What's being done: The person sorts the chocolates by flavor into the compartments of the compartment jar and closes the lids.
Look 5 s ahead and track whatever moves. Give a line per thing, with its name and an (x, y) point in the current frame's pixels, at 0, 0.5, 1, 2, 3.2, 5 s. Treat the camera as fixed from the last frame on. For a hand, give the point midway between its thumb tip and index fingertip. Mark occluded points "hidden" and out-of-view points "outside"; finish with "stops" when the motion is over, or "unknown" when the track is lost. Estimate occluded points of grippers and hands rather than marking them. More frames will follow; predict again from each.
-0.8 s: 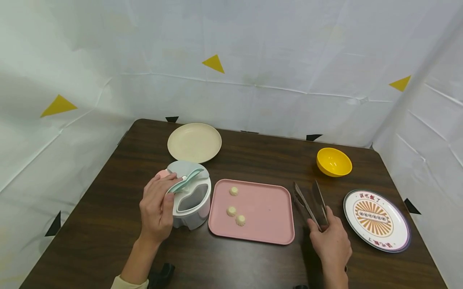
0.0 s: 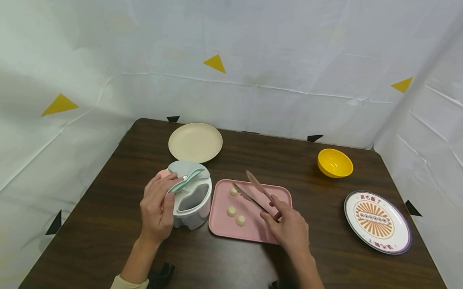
metal tongs: (272, 209) (260, 207) (261, 207) (246, 208) (261, 213) (265, 211)
round white chocolate: (234, 192) (234, 192) (234, 190) (207, 188) hidden hidden
round white chocolate: (231, 211) (231, 211) (231, 211) (231, 211) (231, 211) (232, 192)
right hand: (266, 204) (256, 202) (257, 201) (244, 204) (252, 209) (258, 206)

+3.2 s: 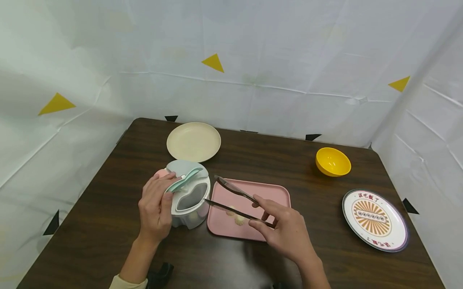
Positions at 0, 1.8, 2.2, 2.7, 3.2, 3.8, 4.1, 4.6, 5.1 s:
metal tongs: (259, 212) (264, 209) (248, 209) (234, 211) (241, 211) (274, 222) (278, 227) (281, 227) (281, 220)
round white chocolate: (230, 212) (230, 191) (209, 191) (196, 196) hidden hidden hidden hidden hidden
round white chocolate: (239, 220) (239, 220) (239, 220) (239, 220) (239, 220) (239, 220) (239, 220) (242, 215) (242, 206)
right hand: (251, 208) (257, 205) (244, 206) (231, 208) (238, 207) (265, 217) (269, 223) (272, 221) (274, 216)

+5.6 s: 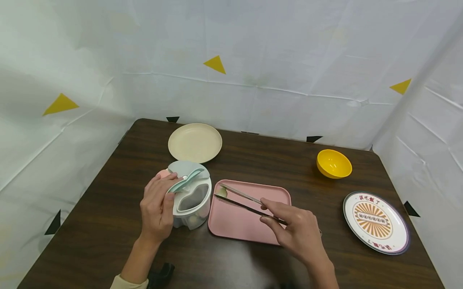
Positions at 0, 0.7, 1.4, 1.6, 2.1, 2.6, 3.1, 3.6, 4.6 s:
metal tongs: (265, 210) (238, 208) (265, 207) (285, 211) (315, 224) (323, 229) (321, 230) stops
round white chocolate: (222, 193) (194, 193) hidden hidden hidden hidden hidden hidden hidden
right hand: (262, 208) (237, 206) (261, 205) (278, 207) (313, 215) (321, 218) (318, 218) (316, 218) (232, 195)

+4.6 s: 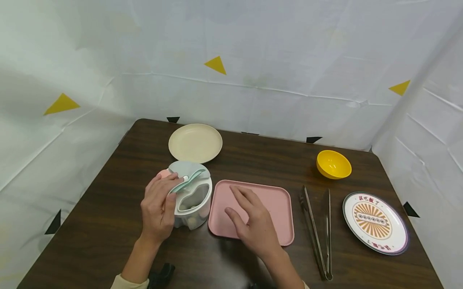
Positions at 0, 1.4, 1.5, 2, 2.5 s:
mint green jar lid: (188, 181) (193, 195) stops
left hand: (183, 186) (188, 194) stops
right hand: (232, 195) (206, 196) stops

